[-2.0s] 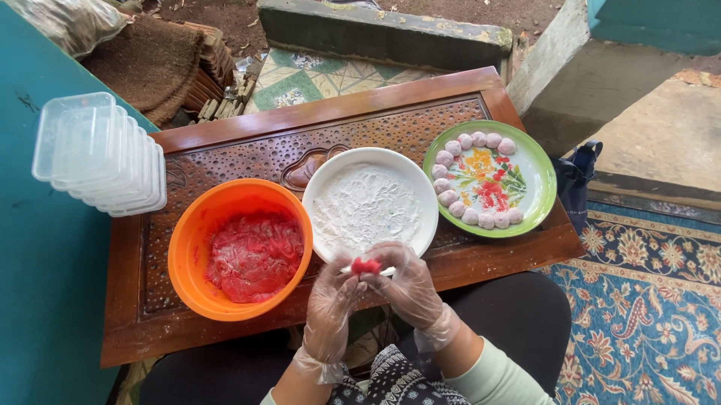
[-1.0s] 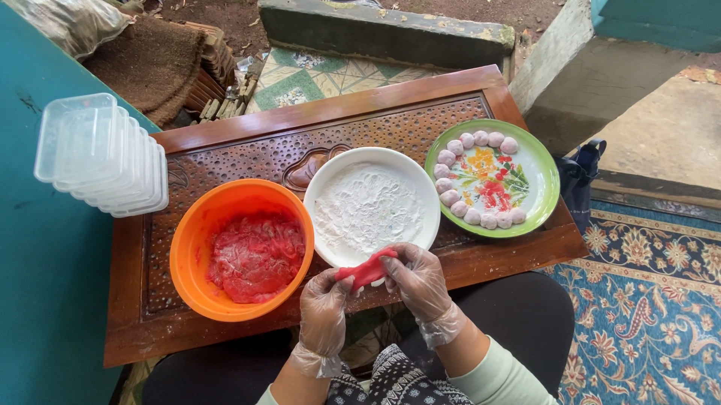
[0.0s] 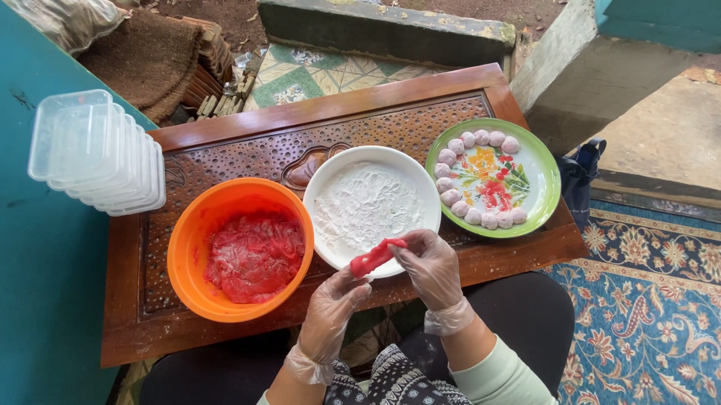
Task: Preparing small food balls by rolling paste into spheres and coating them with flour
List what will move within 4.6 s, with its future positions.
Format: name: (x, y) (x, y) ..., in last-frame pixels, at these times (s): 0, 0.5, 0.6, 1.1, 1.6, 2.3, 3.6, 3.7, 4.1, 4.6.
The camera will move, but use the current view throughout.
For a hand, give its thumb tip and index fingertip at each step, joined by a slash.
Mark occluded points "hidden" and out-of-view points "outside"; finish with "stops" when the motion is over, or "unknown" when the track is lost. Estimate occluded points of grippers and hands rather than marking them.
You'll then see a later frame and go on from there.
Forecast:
small piece of red dough: (376, 256) (357, 269) (352, 270) (359, 282) (365, 281) (372, 274) (357, 270) (360, 269) (362, 279) (370, 275)
left hand: (367, 287)/(366, 262) (360, 284)/(362, 263) (353, 281)/(358, 268) (363, 295)/(359, 271) (362, 286)/(360, 281) (354, 283)/(355, 281) (355, 282)/(364, 268) (359, 287)/(353, 257) (367, 290)/(361, 267) (364, 284)/(362, 284)
right hand: (390, 249)/(397, 242) (361, 284)/(350, 263) (367, 295)/(351, 279) (364, 297)/(358, 269) (372, 276)/(369, 278) (392, 254)/(388, 263) (362, 289)/(361, 259) (362, 281)/(365, 263) (366, 290)/(360, 267) (380, 267)/(372, 269)

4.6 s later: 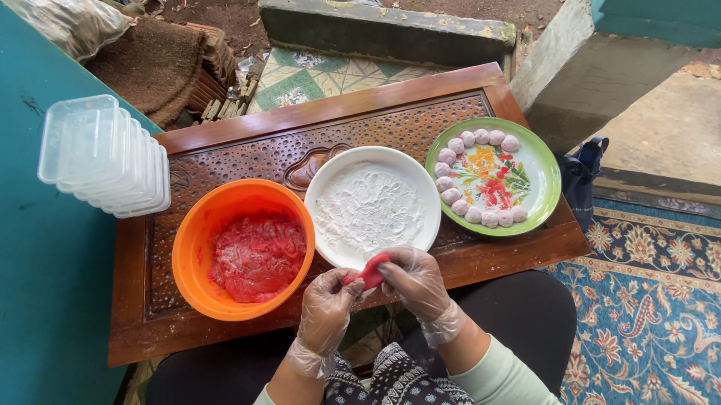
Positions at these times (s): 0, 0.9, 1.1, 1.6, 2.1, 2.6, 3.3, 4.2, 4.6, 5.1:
small piece of red dough: (370, 272) (382, 255) (371, 261) (354, 271) (367, 276) (368, 275) (375, 269) (368, 265) (358, 272) (363, 286)
left hand: (363, 281)/(362, 281) (368, 286)/(371, 263) (373, 287)/(379, 258) (352, 284)/(350, 265) (376, 296)/(373, 268) (361, 282)/(363, 284) (354, 280)/(357, 284) (366, 286)/(372, 259) (347, 280)/(355, 266) (370, 293)/(368, 278)
right hand: (379, 264)/(371, 266) (394, 243)/(392, 239) (366, 264)/(371, 261) (370, 282)/(371, 242) (366, 284)/(365, 275) (376, 265)/(373, 269) (395, 249)/(393, 254) (363, 270)/(371, 263) (384, 265)/(375, 244) (365, 283)/(358, 282)

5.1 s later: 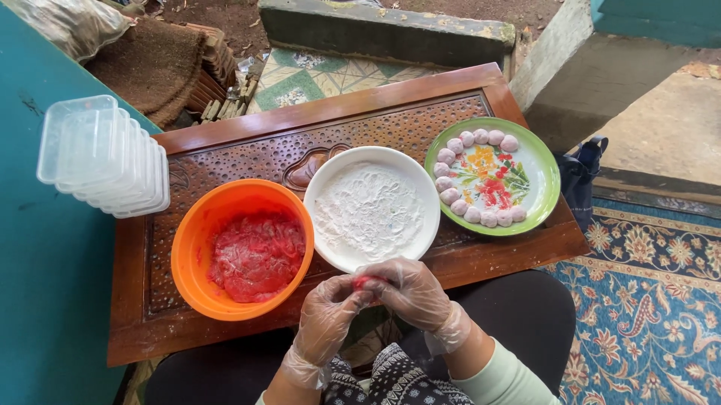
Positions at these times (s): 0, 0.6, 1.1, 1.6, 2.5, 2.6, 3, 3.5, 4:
small piece of red dough: (363, 286) (366, 274) (361, 278) (359, 274) (354, 290) (362, 288) (362, 283) (365, 301) (365, 303)
left hand: (369, 293)/(368, 278) (357, 285)/(365, 272) (360, 287)/(354, 267) (347, 281)/(349, 266) (344, 288)/(351, 279) (353, 287)/(353, 279) (365, 293)/(366, 282) (361, 297)/(361, 288) (358, 302)/(364, 295)
right hand: (364, 283)/(357, 282) (371, 278)/(363, 260) (355, 299)/(357, 275) (368, 278)/(361, 264) (379, 305)/(365, 262) (369, 316)/(355, 270) (350, 288)/(359, 271) (353, 321)/(348, 288) (356, 301)/(351, 293)

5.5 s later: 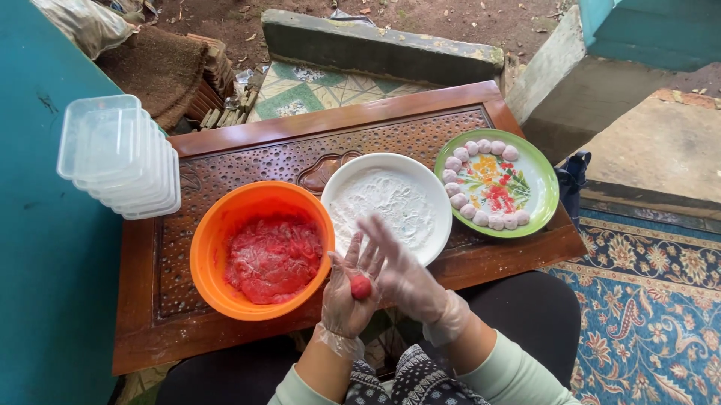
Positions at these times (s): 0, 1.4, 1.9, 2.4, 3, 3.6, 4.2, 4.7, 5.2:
small piece of red dough: (360, 287) hidden hidden hidden hidden (383, 294) (384, 288) (386, 283) hidden
left hand: (330, 252)/(362, 229) (322, 278)/(363, 240) (307, 286)/(357, 238) (337, 273)/(369, 240) (343, 402)/(316, 311) (318, 275)/(371, 235) (331, 273)/(385, 247) (325, 274)/(383, 227) (319, 314)/(343, 246)
right hand: (380, 279)/(372, 215) (304, 323)/(292, 239) (341, 368)/(326, 284) (350, 292)/(335, 232) (350, 284)/(353, 219) (377, 308)/(370, 244) (366, 364)/(341, 276) (368, 285)/(365, 230) (354, 399)/(323, 302)

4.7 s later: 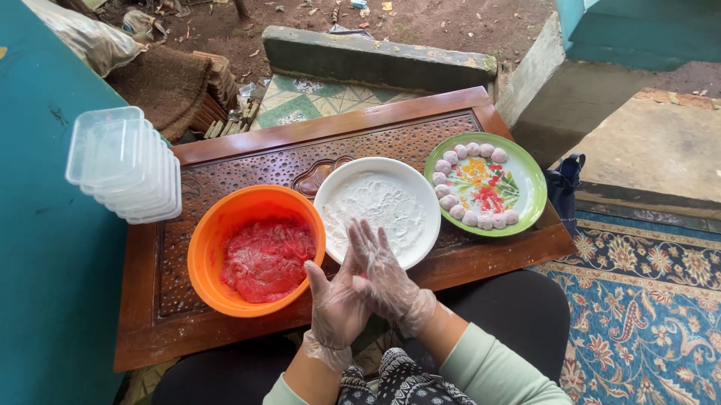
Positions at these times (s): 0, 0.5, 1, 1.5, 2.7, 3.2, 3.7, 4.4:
small piece of red dough: (364, 276) hidden hidden hidden hidden hidden hidden (352, 289)
left hand: (302, 264)/(359, 222) (297, 302)/(322, 240) (305, 266)/(362, 225) (323, 288)/(356, 271) (354, 326)/(360, 276) (378, 304)/(373, 260) (326, 259)/(367, 235) (324, 269)/(359, 254)
right hand: (348, 279)/(347, 227) (324, 378)/(298, 289) (351, 281)/(344, 223) (339, 371)/(309, 285) (340, 384)/(308, 290) (351, 323)/(338, 238) (343, 373)/(312, 282) (359, 289)/(345, 263)

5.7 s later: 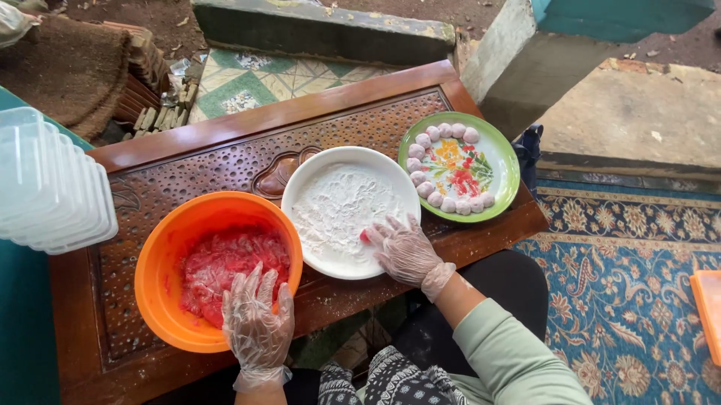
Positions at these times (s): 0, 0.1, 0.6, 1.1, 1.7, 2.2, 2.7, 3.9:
small piece of red dough: (366, 236) (373, 241) (382, 235) (347, 237) (342, 249) (351, 237) (339, 243) (348, 248)
right hand: (378, 255)/(370, 230) (379, 252)/(375, 231) (387, 240)/(386, 238) (349, 244)/(345, 230) (343, 254)/(342, 250) (349, 236)/(361, 235) (336, 244)/(345, 240) (343, 253)/(348, 237)

